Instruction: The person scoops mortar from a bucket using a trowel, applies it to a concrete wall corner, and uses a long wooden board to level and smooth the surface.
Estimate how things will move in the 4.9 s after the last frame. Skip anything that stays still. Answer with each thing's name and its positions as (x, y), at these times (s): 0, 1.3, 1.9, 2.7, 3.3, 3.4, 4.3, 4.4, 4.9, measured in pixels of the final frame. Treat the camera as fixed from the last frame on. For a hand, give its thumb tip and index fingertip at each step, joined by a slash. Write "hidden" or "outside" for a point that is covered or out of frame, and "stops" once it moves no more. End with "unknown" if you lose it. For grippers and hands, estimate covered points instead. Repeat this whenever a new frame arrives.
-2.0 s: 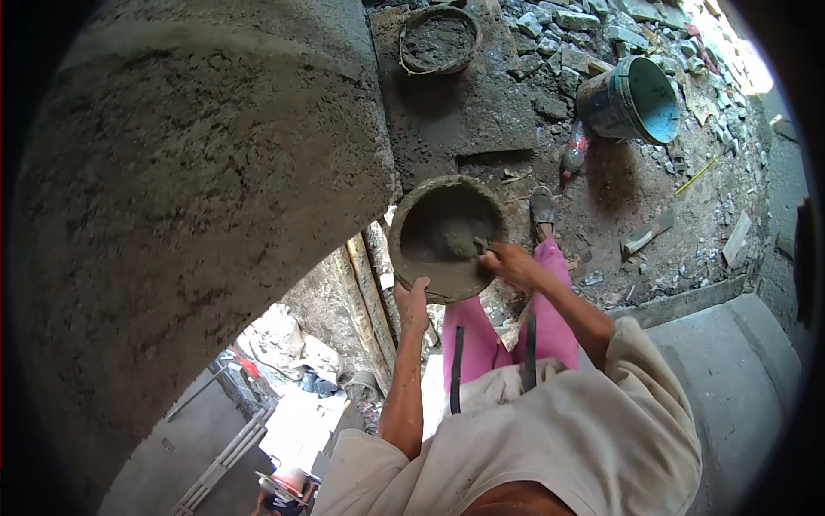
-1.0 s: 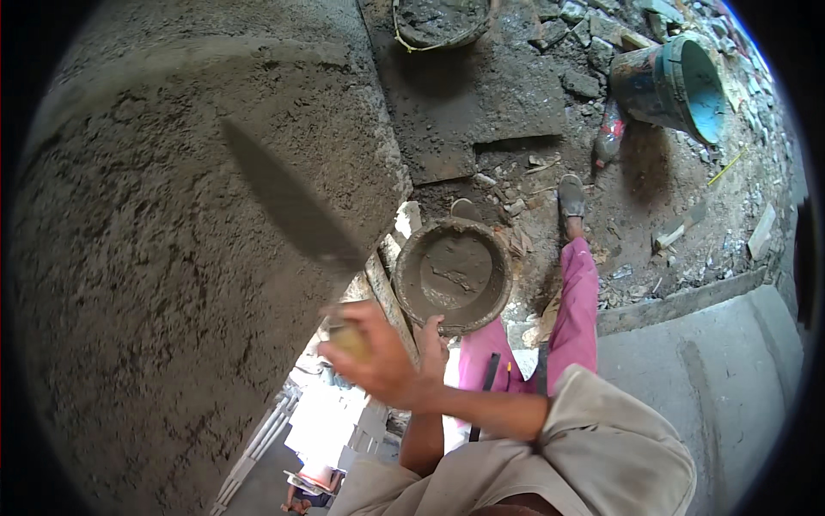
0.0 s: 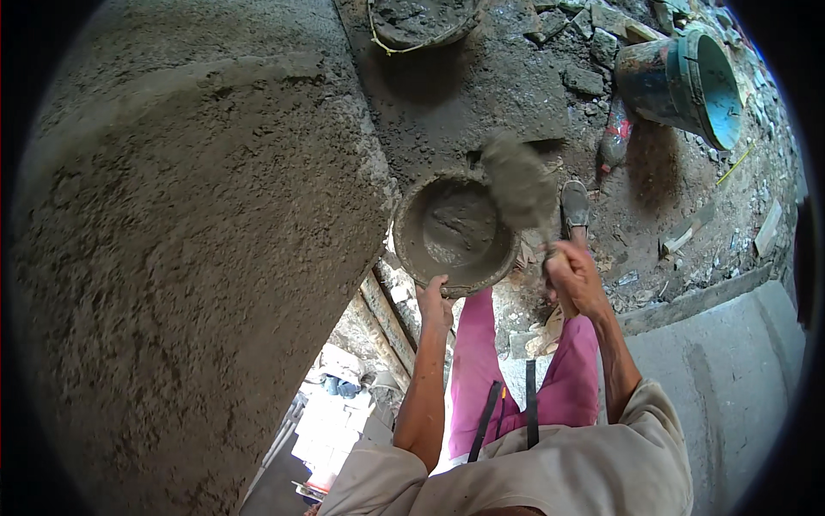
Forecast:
mortar-coated bucket: (456, 233) (464, 218) (458, 247) (491, 245) (459, 276) (453, 285) (501, 302) (505, 287) (448, 265)
wooden-handled trowel: (528, 204) (497, 220) (434, 76) (519, 245) (581, 191) (546, 186) (535, 294) (535, 296) (606, 135)
left hand: (443, 277)/(427, 265) (440, 263)/(420, 248) (440, 291)/(427, 292) (466, 290)/(449, 275) (446, 317)/(432, 309) (443, 322)/(428, 315) (461, 353)/(441, 322) (466, 338)/(449, 305) (437, 317)/(420, 306)
right hand: (550, 260)/(547, 260) (524, 250)/(527, 252) (395, 139)/(405, 134) (533, 269)/(541, 262) (544, 250)/(551, 235) (506, 228)/(518, 225) (554, 321)/(560, 310) (561, 318)/(569, 323) (576, 213)/(580, 193)

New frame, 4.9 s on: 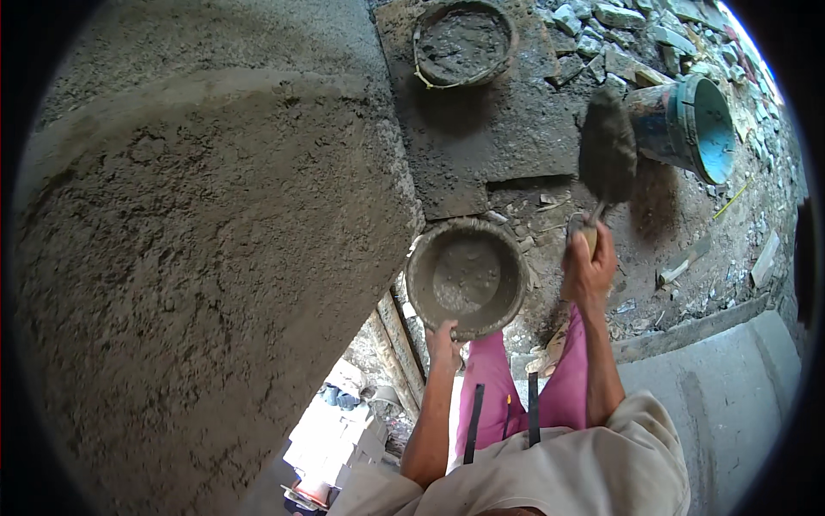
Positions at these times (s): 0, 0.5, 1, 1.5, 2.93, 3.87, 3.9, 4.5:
mortar-coated bucket: (465, 279) (451, 318) (507, 291) (490, 268) (465, 319) (471, 319) stops
wooden-handled trowel: (605, 174) (243, 277) (536, 289) (585, 217) (362, 108) (421, 131) (374, 162) (545, 280)
left hand: (453, 323)/(437, 314) (431, 360)/(418, 350) (475, 342)/(457, 316) (472, 312)/(461, 299) (454, 356)/(441, 348) (465, 352)/(446, 340) (466, 351)/(447, 340) (458, 368)/(432, 343)
right hand: (577, 234)/(581, 220) (293, 415)/(296, 360) (550, 317)/(560, 316) (589, 283)/(581, 269) (365, 126)/(374, 137) (435, 156)/(452, 147) (395, 170)/(414, 155) (577, 321)/(582, 308)

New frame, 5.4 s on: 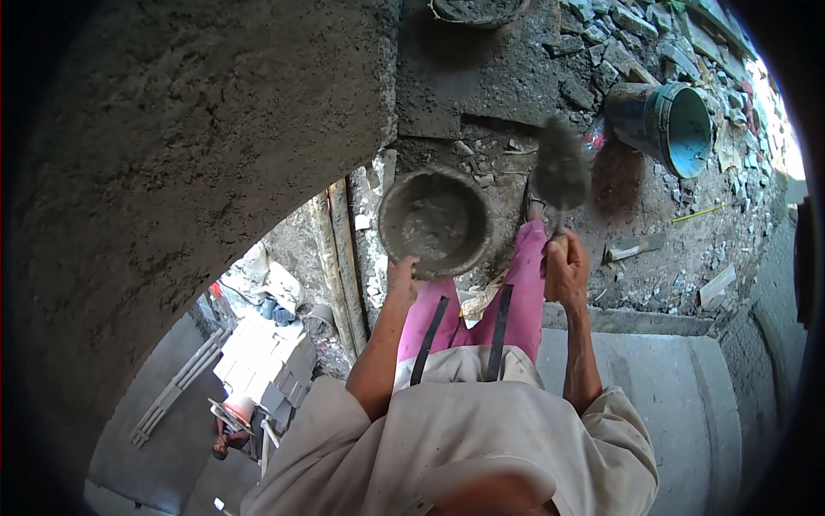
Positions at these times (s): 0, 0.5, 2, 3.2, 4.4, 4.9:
mortar-coated bucket: (434, 223) (363, 268) (369, 269) (404, 232) (384, 318) (443, 415)
wooden-handled trowel: (562, 187) (255, 240) (339, 220) (450, 254) (427, 301) (536, 357)
left hand: (416, 261)/(404, 251) (347, 301)/(348, 301) (350, 294)/(347, 288) (376, 264)/(372, 252) (325, 335)/(312, 308) (381, 424)/(367, 402)
right hand: (547, 244)/(548, 233) (250, 340)/(267, 309) (331, 248)/(339, 239) (460, 306)/(455, 301) (453, 346)/(459, 336) (538, 391)/(552, 374)

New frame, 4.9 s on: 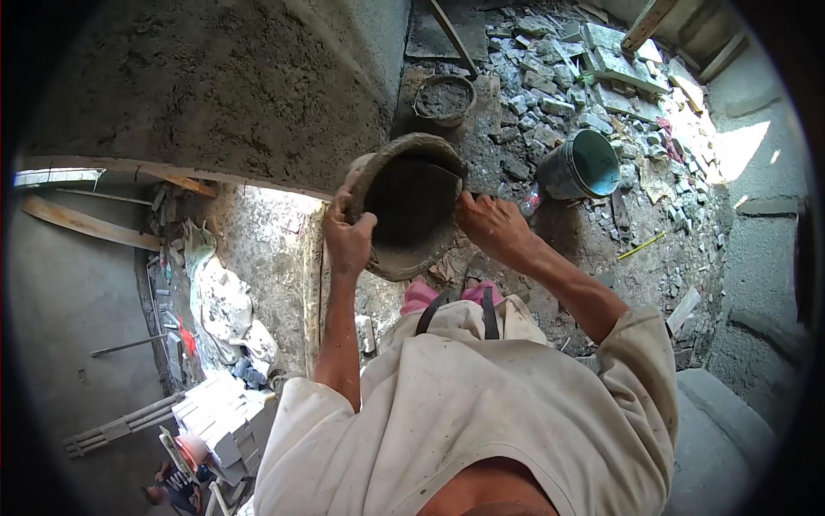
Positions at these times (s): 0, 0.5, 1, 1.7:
mortar-coated bucket: (405, 206) (453, 199) (424, 204) (372, 249)
wooden-handled trowel: (451, 178) (447, 233) (450, 220) (410, 121)
left hand: (367, 216)/(366, 182) (417, 202)/(415, 164) (386, 219)/(375, 211) (351, 263)/(343, 254)
right hand: (465, 217)/(471, 208) (477, 246)/(475, 263) (481, 245)/(475, 262) (379, 153)/(384, 150)

